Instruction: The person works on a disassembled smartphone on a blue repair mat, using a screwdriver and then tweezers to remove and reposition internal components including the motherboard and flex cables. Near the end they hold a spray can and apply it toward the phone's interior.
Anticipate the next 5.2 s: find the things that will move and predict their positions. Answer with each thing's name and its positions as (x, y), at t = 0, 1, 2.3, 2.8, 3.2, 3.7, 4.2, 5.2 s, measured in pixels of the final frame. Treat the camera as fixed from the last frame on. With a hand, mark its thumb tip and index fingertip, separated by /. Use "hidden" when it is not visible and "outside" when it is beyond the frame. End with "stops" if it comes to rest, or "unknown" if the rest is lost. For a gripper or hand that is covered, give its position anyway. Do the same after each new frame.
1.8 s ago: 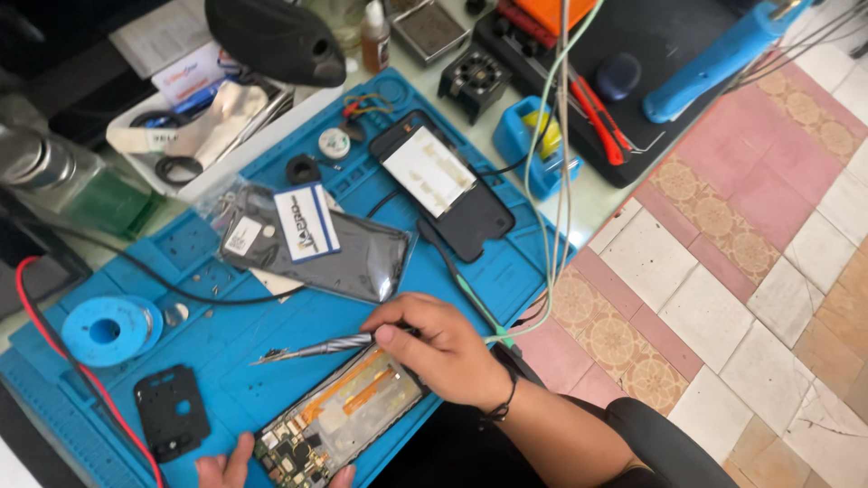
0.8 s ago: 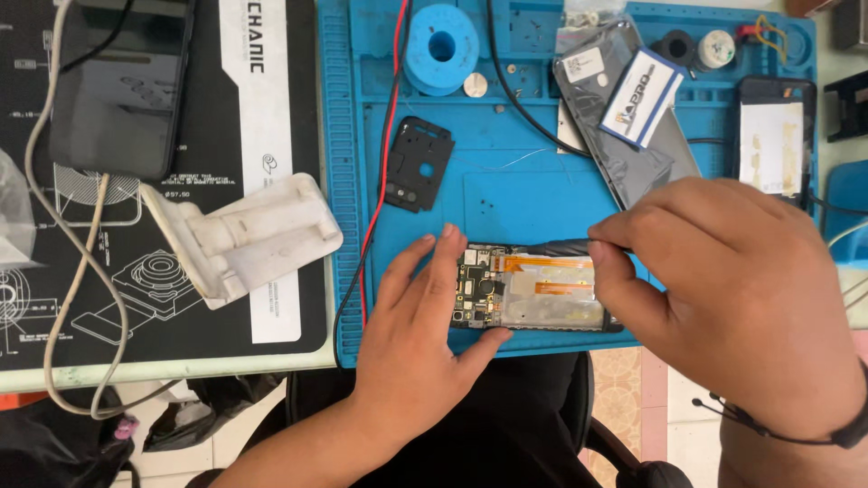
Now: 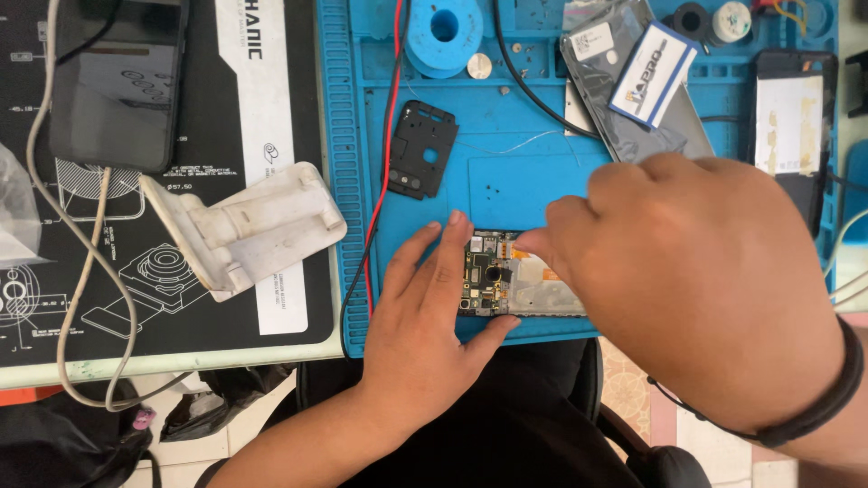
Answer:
silver precision screwdriver: (522, 236) (513, 221) (610, 178) (634, 194) (612, 202) (506, 176) stops
phone motherboard: (487, 274) (487, 274) (487, 274) (487, 274) (487, 274) (487, 274) (487, 274) (458, 253)
left hand: (510, 319)/(456, 213) (493, 300)/(446, 206) (501, 205)/(441, 87) (517, 131)/(534, 11) (549, 224)/(536, 121) (499, 308)/(475, 203) (472, 301)/(437, 199) (457, 298)/(404, 205)
right hand: (539, 251)/(586, 247) (545, 237)/(542, 202) (649, 201)/(654, 168) (649, 204)/(663, 183) (628, 214)/(633, 196) (538, 258)/(531, 239) (506, 250)/(497, 236) (468, 233)/(444, 217)

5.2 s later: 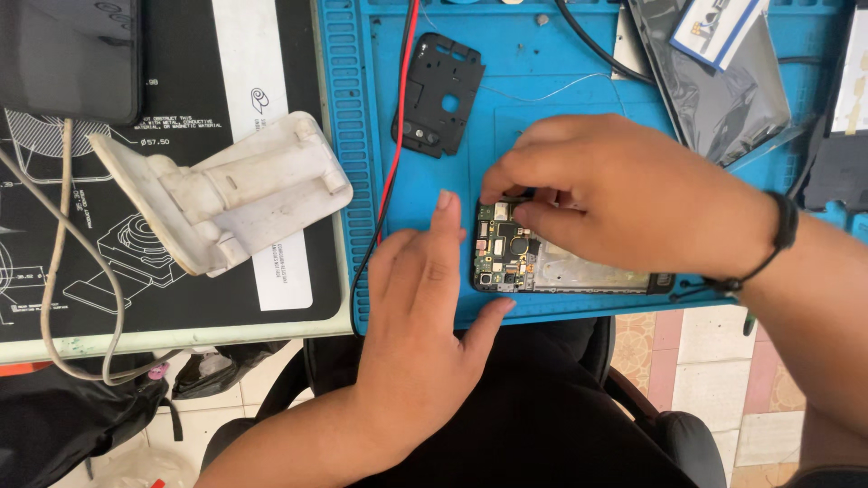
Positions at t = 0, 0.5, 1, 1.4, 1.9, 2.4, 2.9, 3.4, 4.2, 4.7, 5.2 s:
open smartphone frame with orange flex cables: (570, 258) (571, 265) (574, 266) (582, 257) (581, 264) (582, 254) (585, 257) (585, 258) (582, 258) (592, 243) (593, 245)
left hand: (505, 305)/(445, 192) (505, 285)/(414, 181) (501, 287)/(437, 182) (515, 303)/(463, 210) (521, 308)/(479, 214) (524, 293)/(479, 193) (529, 293)/(485, 191) (519, 293)/(481, 190) (521, 294)/(485, 198) (515, 286)/(473, 183) (496, 280)/(469, 183)
right hand: (522, 223)/(490, 201) (520, 216)/(486, 222) (510, 205)/(487, 214) (565, 212)/(536, 183) (588, 242)/(576, 221) (584, 218)/(564, 203) (574, 213)/(544, 199) (565, 218)/(547, 202) (562, 203)/(551, 179) (529, 303)/(553, 200) (515, 302)/(549, 207)

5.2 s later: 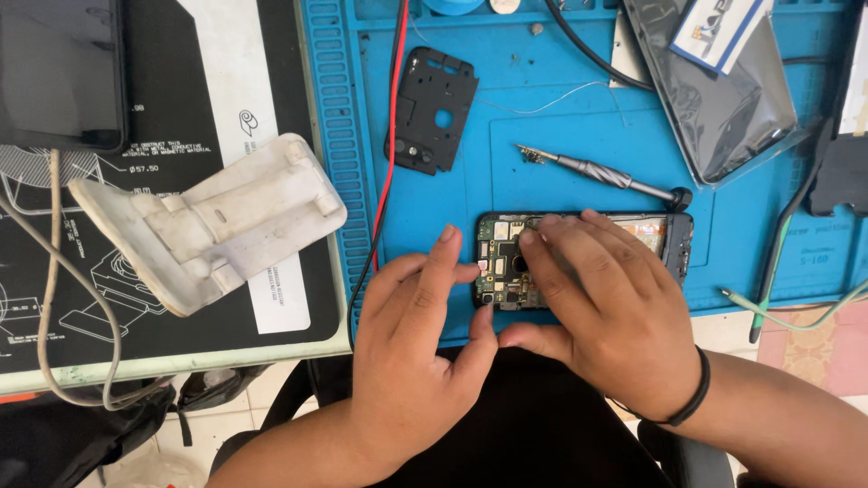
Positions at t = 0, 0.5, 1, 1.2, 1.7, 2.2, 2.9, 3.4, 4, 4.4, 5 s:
open smartphone frame with orange flex cables: (583, 262) (588, 269) (592, 272) (603, 272) (606, 304) (611, 345) (590, 320) (602, 298) (610, 304) (633, 285) (636, 285)
phone motherboard: (509, 263) (509, 263) (509, 263) (509, 263) (509, 263) (513, 285) (554, 286) (534, 282) (538, 286) (532, 276) (529, 276)
left hand: (482, 313)/(451, 228) (488, 325)/(457, 236) (495, 331)/(469, 238) (503, 332)/(476, 239) (512, 351)/(480, 255) (520, 362)/(467, 271) (537, 384)/(521, 327) (546, 371)/(516, 320) (548, 379)/(526, 331) (566, 360)/(533, 312) (576, 354)/(535, 310)
right hand: (502, 334)/(532, 242) (497, 343)/(532, 243) (524, 335)/(538, 255) (530, 341)/(547, 251) (568, 328)/(555, 263) (546, 280)/(505, 285) (596, 288)/(574, 277) (678, 281)/(676, 254) (676, 300)/(693, 277) (686, 280)/(697, 256) (671, 272)/(688, 253)

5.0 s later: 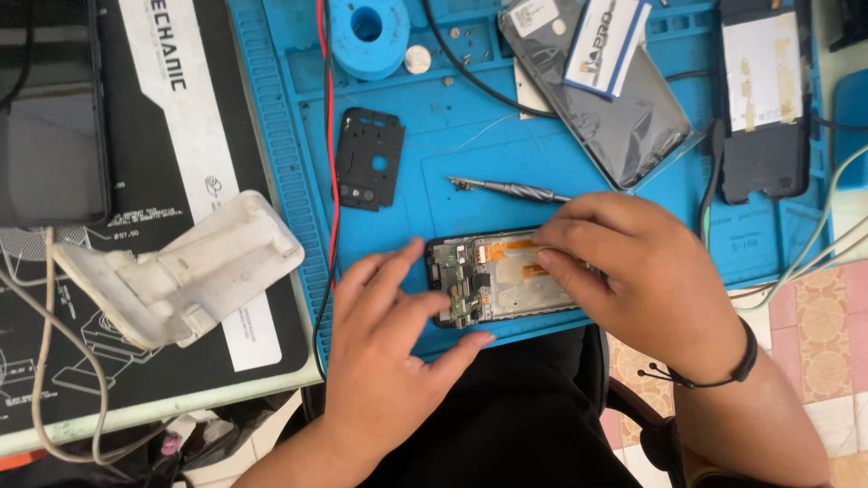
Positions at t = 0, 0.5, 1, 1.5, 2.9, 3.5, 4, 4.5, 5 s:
open smartphone frame with orange flex cables: (522, 275) (507, 282) (497, 286) (494, 291) (466, 283) (453, 290) (469, 292) (480, 297) (494, 295)
phone motherboard: (461, 285) (460, 283) (455, 286) (455, 285) (446, 287) stops
left hand: (483, 340)/(443, 306) (475, 337)/(423, 272) (452, 335)/(430, 278) (447, 328)/(427, 277) (433, 329)/(408, 265) (438, 337)/(392, 254) (437, 339)/(387, 257) (446, 340)/(394, 257) (453, 342)/(397, 253)
right hand: (541, 260)/(547, 243) (491, 267)/(488, 250) (499, 272)/(487, 248) (475, 269)/(471, 253) (468, 319)/(459, 310) (451, 318)/(449, 308) (475, 266)/(465, 248) (458, 270)/(451, 259) (462, 265)/(454, 250)

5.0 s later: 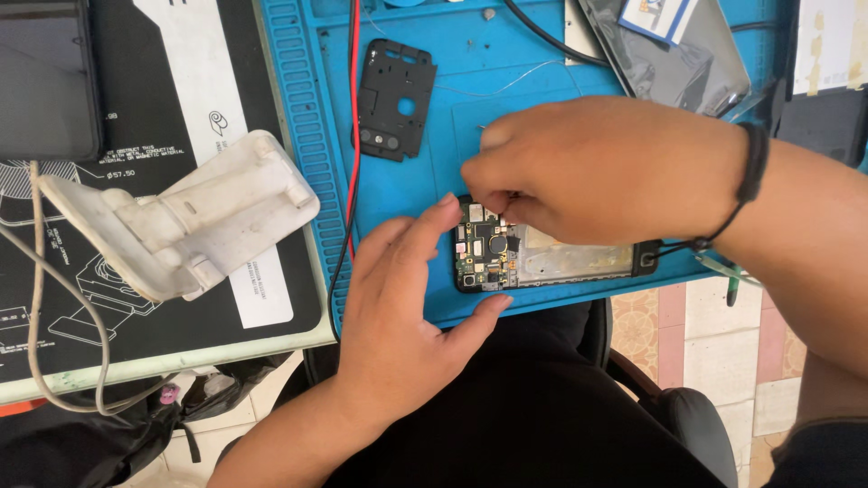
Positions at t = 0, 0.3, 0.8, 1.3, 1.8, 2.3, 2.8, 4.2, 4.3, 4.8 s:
open smartphone frame with orange flex cables: (556, 252) (560, 255) (573, 276) (584, 281) (604, 251) stops
phone motherboard: (487, 245) (485, 246) (490, 257) (496, 266) (499, 266) (509, 254) (501, 248) (477, 160) (479, 163) (468, 148)
left hand: (497, 302)/(448, 201) (475, 275)/(364, 190) (473, 288)/(382, 200) (471, 286)/(393, 207) (466, 277)/(402, 204) (467, 287)/(402, 217) (473, 288)/(412, 223) (480, 297)/(423, 229) (479, 297)/(429, 231) (500, 307)/(465, 232)
right hand: (511, 219)/(502, 203) (512, 220)/(449, 215) (512, 236)/(449, 247) (501, 250)/(469, 263) (505, 247)/(496, 262) (525, 242)/(499, 247) (510, 225)/(491, 224) (527, 148)/(518, 113) (530, 153)/(523, 120) (608, 369)/(602, 342)

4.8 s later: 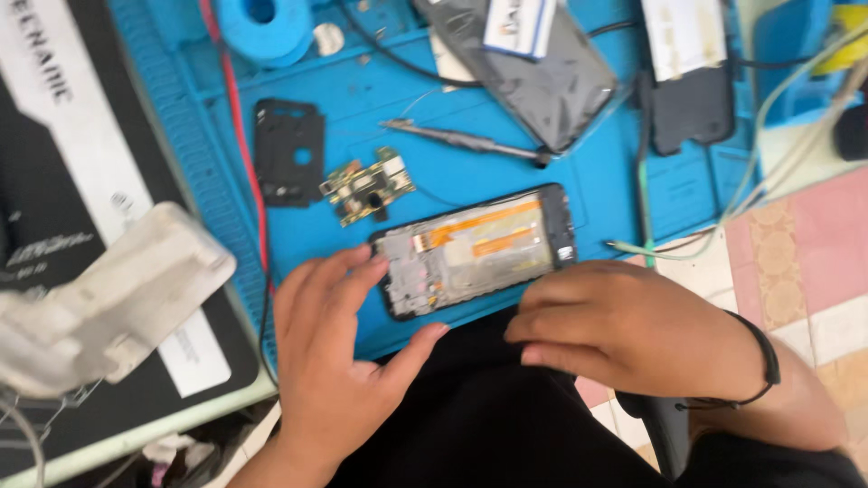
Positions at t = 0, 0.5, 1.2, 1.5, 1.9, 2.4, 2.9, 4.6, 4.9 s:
open smartphone frame with orange flex cables: (472, 251) (512, 251) (515, 259) (508, 250) (471, 247) (488, 239) (509, 225) hidden (477, 188)
left hand: (430, 327)/(375, 264) (447, 312)/(391, 249) (451, 311)/(395, 250) (443, 305)/(384, 246) (409, 298)/(351, 245) (419, 298)/(365, 248) (443, 294)/(393, 235) unknown
right hand: (539, 366)/(529, 342) (644, 168)/(661, 145) (536, 127)/(538, 49) (539, 123)/(532, 54) (586, 155)/(588, 104) outside outside outside outside

